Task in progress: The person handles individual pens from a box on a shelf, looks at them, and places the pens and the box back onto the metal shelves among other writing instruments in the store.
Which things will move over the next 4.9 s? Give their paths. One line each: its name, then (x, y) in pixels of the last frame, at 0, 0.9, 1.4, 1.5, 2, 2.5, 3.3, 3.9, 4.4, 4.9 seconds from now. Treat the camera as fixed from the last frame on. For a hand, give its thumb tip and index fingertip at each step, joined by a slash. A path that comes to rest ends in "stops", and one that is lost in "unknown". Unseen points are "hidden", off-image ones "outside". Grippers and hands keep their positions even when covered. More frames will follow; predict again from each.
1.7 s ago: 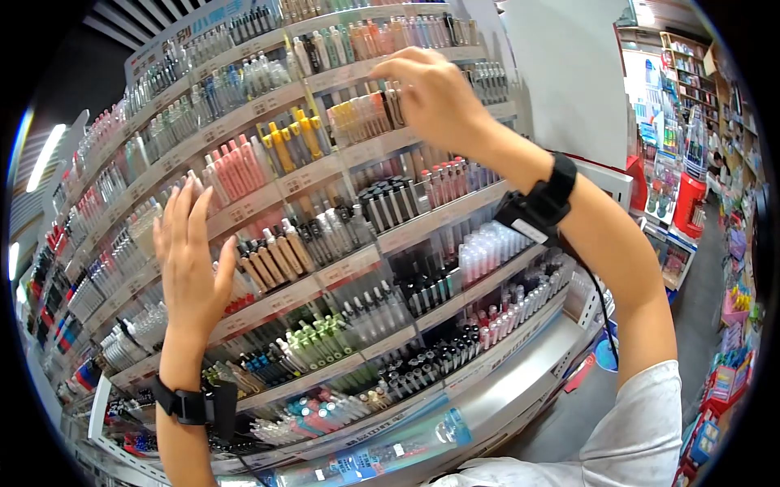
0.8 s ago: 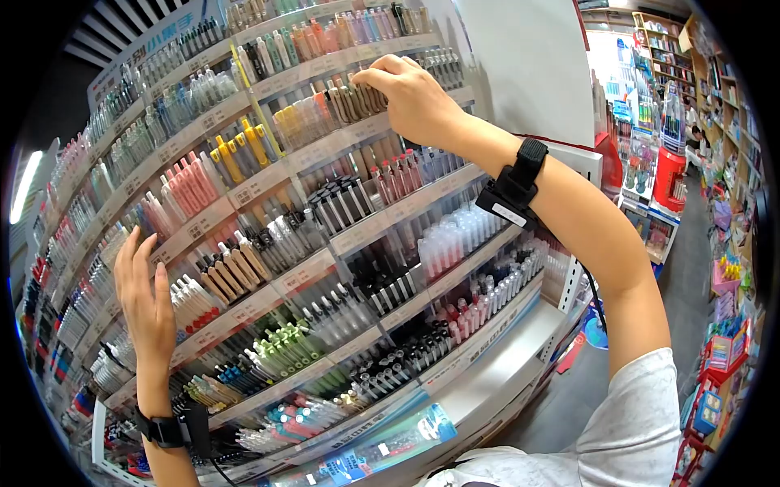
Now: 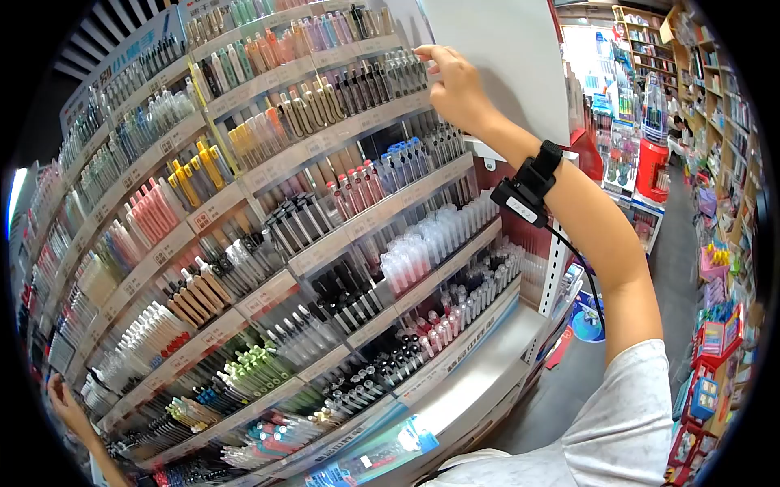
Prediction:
left hand: (60, 380)/(55, 369) (133, 431)/(98, 397) unknown
right hand: (441, 74)/(417, 46) (428, 208)/(396, 194) (461, 373)/(431, 359) (457, 395)/(429, 382) outside outside (92, 365)/(85, 345) (94, 371)/(88, 349) unknown

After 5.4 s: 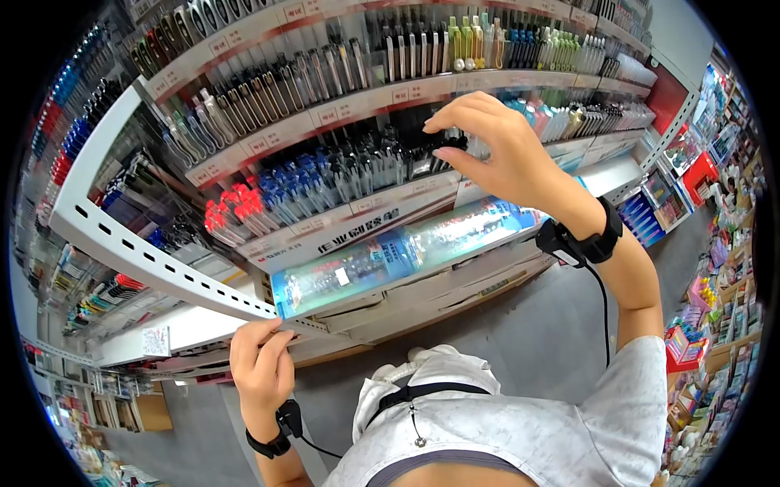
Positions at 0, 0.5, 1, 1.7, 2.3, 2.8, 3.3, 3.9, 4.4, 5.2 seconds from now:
left hand: (276, 342)/(282, 330) (339, 224)/(360, 211) (418, 158)/(411, 120) (419, 161)/(415, 142) (427, 156)/(419, 155) (423, 153)/(414, 152) (421, 162)/(414, 160) (353, 185)/(340, 155) (352, 185)/(344, 142) (366, 164)/(359, 144)
right hand: (445, 149)/(439, 126) (429, 138)/(426, 124) (438, 128)/(426, 115) (434, 136)/(429, 120) (434, 140)/(434, 123) (425, 139)/(436, 124) (433, 149)/(439, 136) (416, 163)/(414, 136) (411, 164)/(401, 131) (387, 144)/(382, 129)

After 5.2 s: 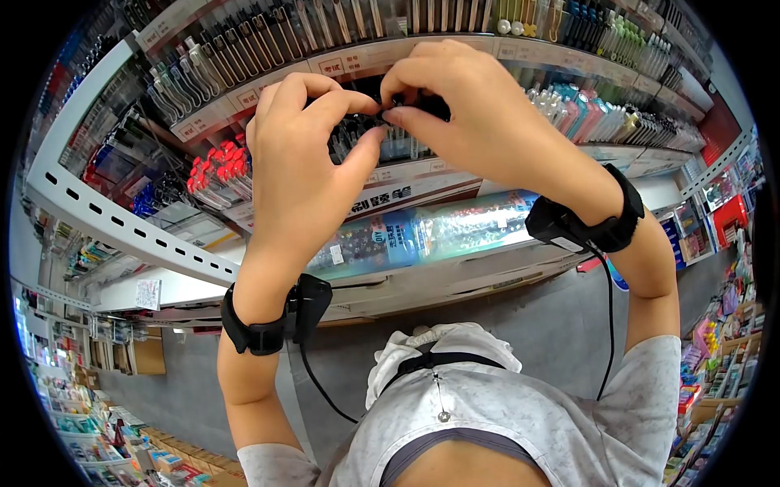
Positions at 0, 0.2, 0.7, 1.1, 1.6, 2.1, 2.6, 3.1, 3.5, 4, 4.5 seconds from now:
black-capped clear gel pen: (388, 118) (394, 95) (396, 116) hidden hidden hidden hidden hidden hidden hidden hidden
black-capped clear gel pen: hidden hidden hidden (386, 118) (381, 98) (373, 93) (376, 118) hidden hidden hidden hidden
left hand: (372, 130)/(365, 105) (374, 132)/(370, 103) (377, 133)/(375, 101) (378, 124)/(378, 99) (377, 102)/(372, 83) (372, 101)/(369, 82) (370, 128)/(372, 107) (386, 158)/(391, 101) (391, 170)/(391, 94) (359, 214)/(350, 145) (422, 291)/(426, 245)
right hand: (402, 109)/(397, 89) (394, 97)/(395, 77) (408, 116)/(401, 91) (404, 130)/(402, 107) (415, 120)/(425, 95) (713, 168)/(711, 144) (704, 238)/(706, 224) (684, 269)/(687, 263) (662, 325)/(664, 319) (630, 358)/(628, 355) (559, 280)/(576, 243)

